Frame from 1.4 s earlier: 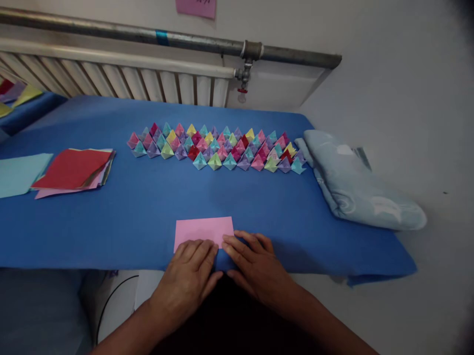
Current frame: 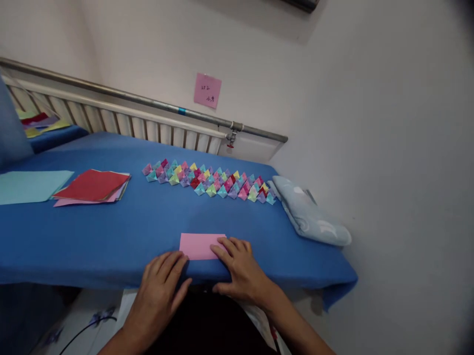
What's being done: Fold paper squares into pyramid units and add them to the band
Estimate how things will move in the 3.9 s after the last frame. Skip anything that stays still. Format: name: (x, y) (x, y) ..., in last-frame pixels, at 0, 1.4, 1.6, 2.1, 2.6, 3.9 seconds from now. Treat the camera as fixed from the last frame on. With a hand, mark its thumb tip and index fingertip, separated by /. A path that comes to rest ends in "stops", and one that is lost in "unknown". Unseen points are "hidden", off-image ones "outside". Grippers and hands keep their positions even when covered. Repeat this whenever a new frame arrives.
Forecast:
left hand: (184, 274)/(188, 257) (196, 270)/(202, 264) (200, 268)/(205, 265) (199, 267)/(205, 264) (198, 263)/(202, 261) (204, 249)/(199, 255)
right hand: (215, 290)/(210, 245) (215, 272)/(207, 262) (217, 265)/(211, 259) (229, 260)/(223, 259) (228, 257)/(224, 258) (227, 251)/(226, 257)

